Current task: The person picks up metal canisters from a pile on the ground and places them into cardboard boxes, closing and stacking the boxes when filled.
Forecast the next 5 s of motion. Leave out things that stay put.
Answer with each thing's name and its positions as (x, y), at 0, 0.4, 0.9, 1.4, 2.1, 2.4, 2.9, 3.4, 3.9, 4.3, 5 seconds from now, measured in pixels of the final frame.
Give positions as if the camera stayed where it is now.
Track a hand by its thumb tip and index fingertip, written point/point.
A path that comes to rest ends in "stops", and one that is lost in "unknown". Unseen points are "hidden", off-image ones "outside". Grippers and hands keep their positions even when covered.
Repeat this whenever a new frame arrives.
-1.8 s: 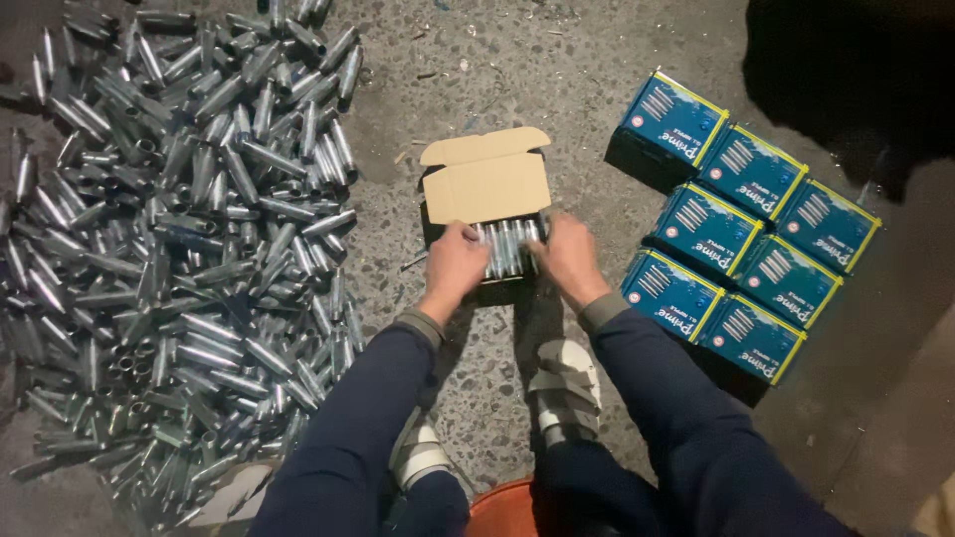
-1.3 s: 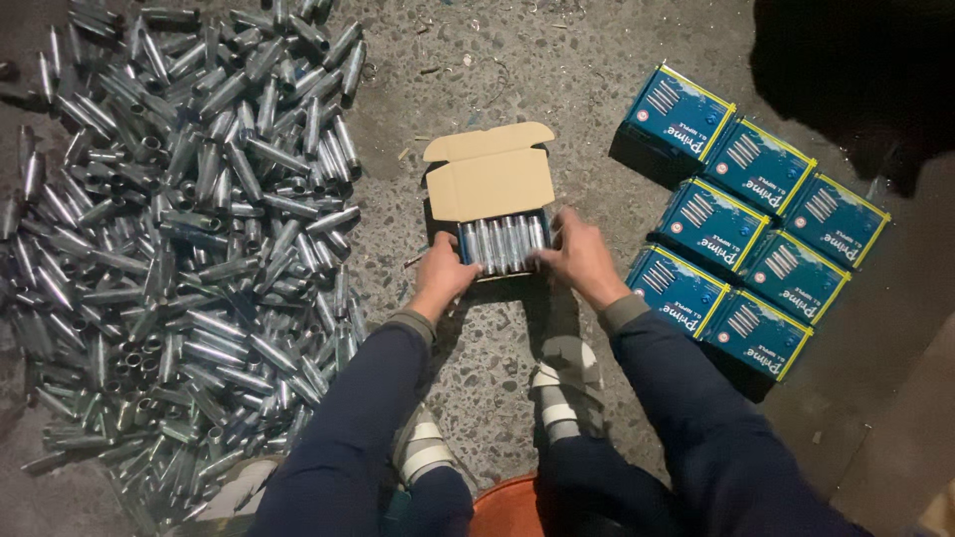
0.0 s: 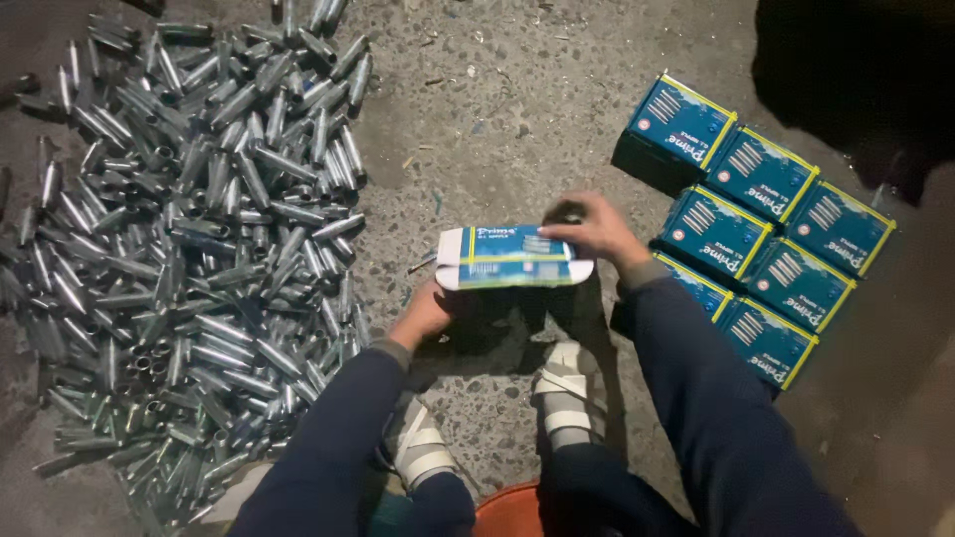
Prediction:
blue Prime cardboard box: (510, 265) (507, 253) (496, 237) (502, 240) (493, 227) (495, 239) (498, 240) (508, 242) (508, 256) (511, 252) (502, 251)
left hand: (474, 293)/(463, 286) (436, 290)/(436, 281) (518, 281)/(463, 285) (499, 258)/(478, 272) (466, 223)/(452, 236) (475, 224)/(444, 213) (474, 229)/(435, 213) (482, 254)/(473, 239) (469, 238)/(436, 229) (477, 248)/(458, 230) (472, 252)/(468, 233)
right hand: (540, 239)/(546, 219) (482, 259)/(455, 227) (535, 213)/(578, 209) (513, 253)/(540, 208) (523, 199)/(542, 206) (514, 215)/(525, 187) (524, 235)/(530, 219) (539, 243)/(539, 223) (553, 219)/(573, 215) (547, 226)/(547, 208) (558, 224)/(540, 209)

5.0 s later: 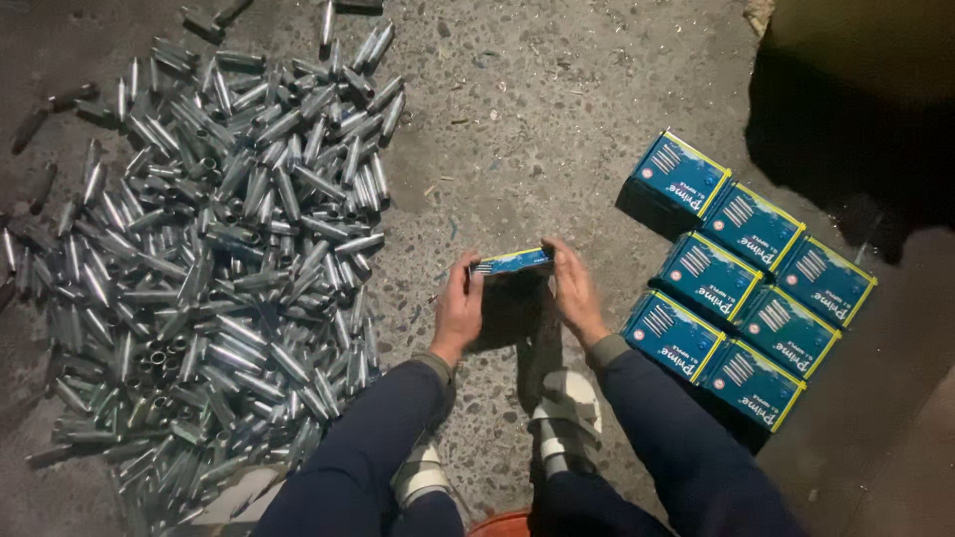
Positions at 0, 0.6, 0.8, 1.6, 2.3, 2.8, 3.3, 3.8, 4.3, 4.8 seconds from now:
blue Prime cardboard box: (510, 274) (508, 276) (509, 274) (499, 277) (616, 219) (629, 220) (628, 220) (640, 229) stops
left hand: (480, 276)/(477, 258) (479, 257)/(469, 246) (479, 257)/(472, 247) (490, 300)/(493, 244) (505, 246)/(479, 212) (497, 255)/(473, 224) (477, 272)/(467, 242) (222, 430)/(138, 424) outside (15, 453)/(28, 482)
right hand: (562, 256)/(545, 242) (540, 238)/(544, 236) (541, 240)/(544, 238) (510, 265)/(505, 241) (604, 258)/(634, 184) (619, 255)/(649, 193) (600, 245)/(643, 181) (487, 251)/(495, 224) (462, 292)/(455, 258) (427, 292)/(433, 257)

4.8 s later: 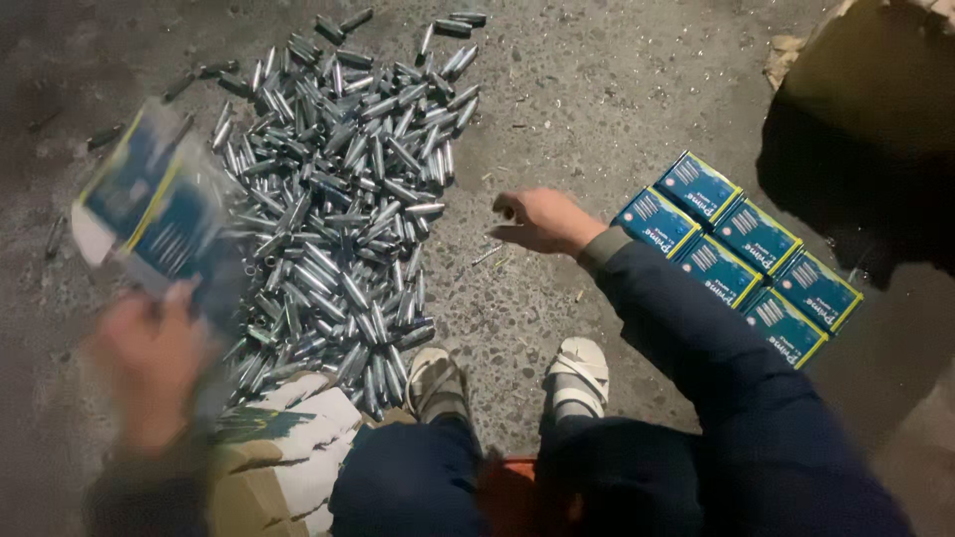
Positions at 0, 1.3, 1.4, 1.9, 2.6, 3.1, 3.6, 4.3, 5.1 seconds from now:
blue Prime cardboard box: (164, 216) (548, 178) (532, 189) (514, 170) (516, 175) (536, 190) (550, 194) (570, 203) (538, 218)
left hand: (184, 287)/(182, 314) (531, 177)/(528, 182) (528, 178)/(530, 180) (491, 177)/(496, 167) (499, 196)/(498, 175) (543, 254)/(529, 223) (533, 211)/(520, 159) (535, 209)/(526, 153) (511, 232)/(490, 215)
right hand: (491, 234)/(498, 212) (586, 160)/(567, 172) (571, 174)/(572, 184) (540, 210)/(557, 235) (539, 228)/(550, 228) (533, 239)/(537, 247) (525, 242)/(534, 252) (543, 250)/(552, 256) (570, 218)/(570, 216)

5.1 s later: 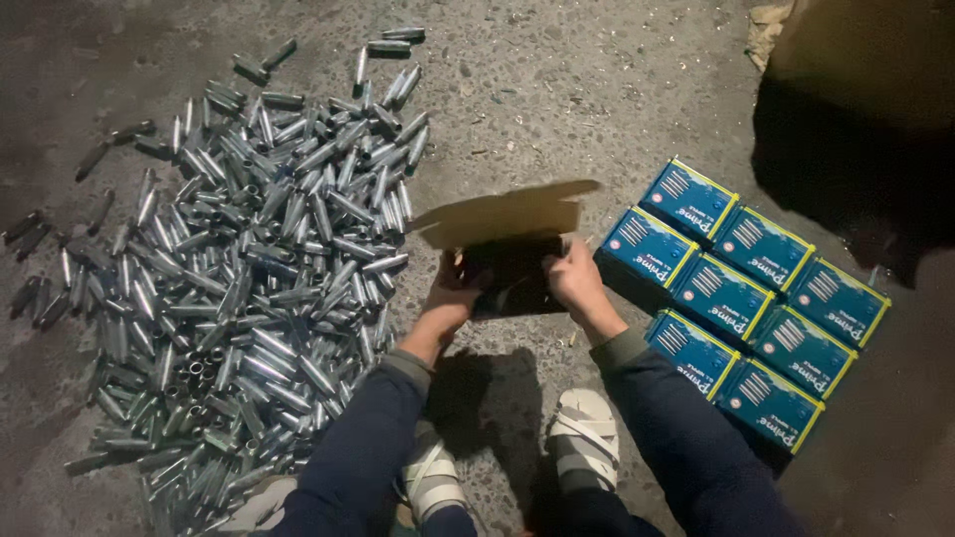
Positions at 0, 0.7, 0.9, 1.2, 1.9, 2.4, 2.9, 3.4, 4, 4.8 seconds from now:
blue Prime cardboard box: (507, 254) (482, 282) (481, 284) (495, 256) (490, 236) (505, 280) (509, 302) (511, 287) stops
left hand: (480, 271)/(456, 250) (469, 284)/(450, 298) (464, 276)/(455, 289) (488, 324)/(465, 280) (428, 265)/(439, 235) (475, 310)/(470, 298) (484, 326)/(470, 306) (424, 292)/(412, 284) (381, 222)/(365, 182) (378, 193)/(340, 180)
right hand: (542, 254)/(543, 248) (529, 278)/(537, 263) (526, 273)/(534, 253) (519, 259)/(520, 240) (548, 254)/(554, 227) (515, 309)/(508, 259) (521, 307)/(509, 283) (519, 312)/(512, 291) (462, 245)/(461, 229) (395, 208)/(416, 198)

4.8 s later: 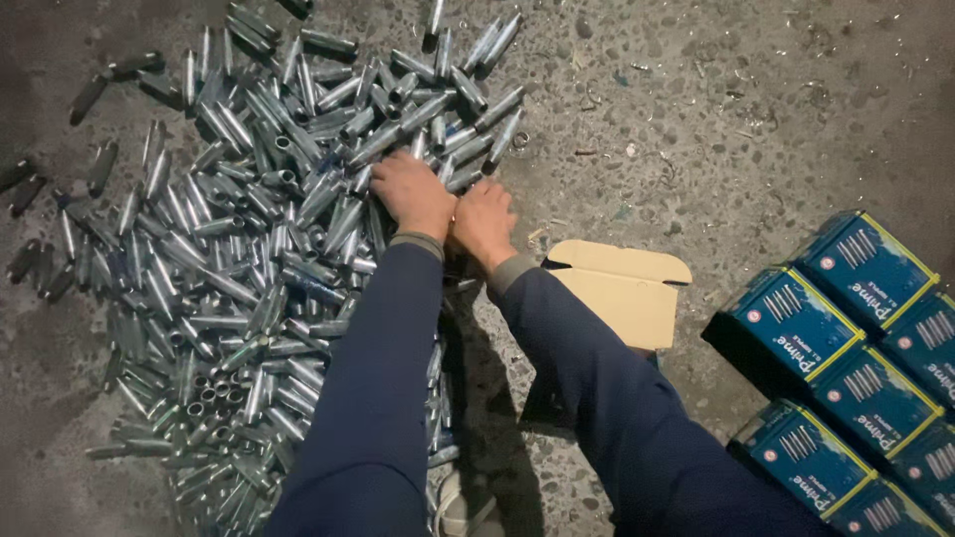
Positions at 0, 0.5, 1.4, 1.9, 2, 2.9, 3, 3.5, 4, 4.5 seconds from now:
handful of metal canisters: (397, 164) (390, 173) (327, 160) (541, 352) (543, 347) (544, 343) (543, 337) stops
handful of metal canisters: (472, 185) (466, 198) (681, 308) (620, 393) (621, 399) (626, 386) (624, 385) (612, 377) (766, 367) (624, 368)
left hand: (441, 184)/(396, 165) (438, 186)/(401, 170) (363, 187)/(335, 170) (557, 374)/(533, 354) (560, 369)/(536, 352) (564, 362)/(541, 345) stops
right hand: (459, 203)/(485, 192) (458, 213)/(470, 204) (600, 227)/(607, 235) (587, 360)/(596, 354) (577, 355)/(584, 339) (594, 356)/(609, 343) (587, 355)/(607, 340) (578, 356)/(599, 329) (738, 342)/(769, 320) (596, 346)/(607, 330)

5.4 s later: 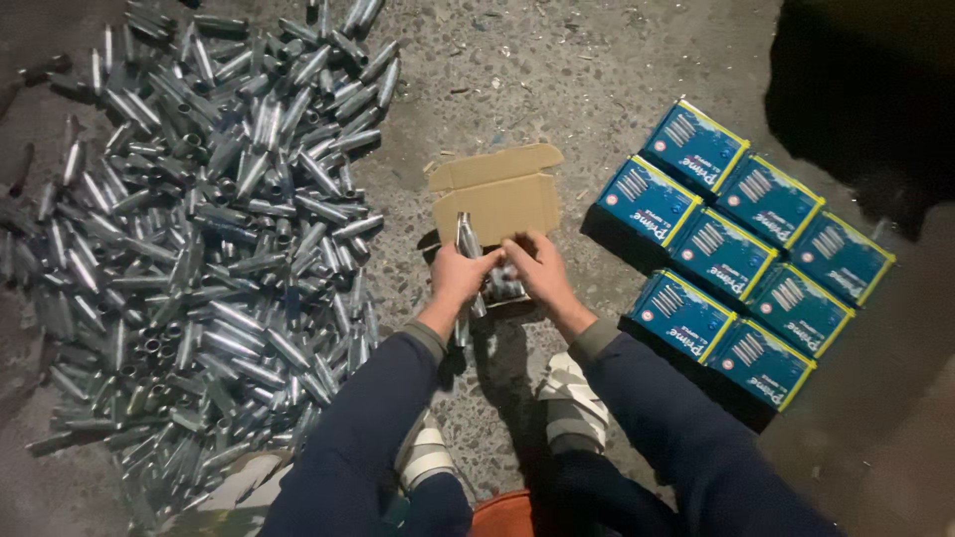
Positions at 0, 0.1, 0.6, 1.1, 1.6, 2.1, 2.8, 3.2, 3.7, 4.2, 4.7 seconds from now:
handful of metal canisters: (467, 257) (479, 255) (469, 259) (464, 249) (456, 230) (471, 255) (474, 257) (479, 260) (448, 257) (478, 254) (477, 276)
left hand: (490, 260)/(469, 261) (489, 265)/(480, 263) (497, 257)/(477, 260) (486, 227)/(476, 235) (481, 217)/(470, 233) (497, 261)/(478, 266) (498, 259)/(480, 266) (489, 255)/(485, 266) (460, 256)/(457, 265) (484, 264)/(478, 258) (465, 255)/(457, 252)
right hand: (499, 252)/(502, 245) (490, 250)/(499, 240) (527, 265)/(536, 270) (476, 300)/(483, 247) (509, 281)/(530, 263) (536, 267)/(550, 254) (543, 277)/(557, 262) (486, 278)/(498, 265) (477, 278)/(484, 263) (482, 265)/(482, 254) (491, 276)/(507, 271)

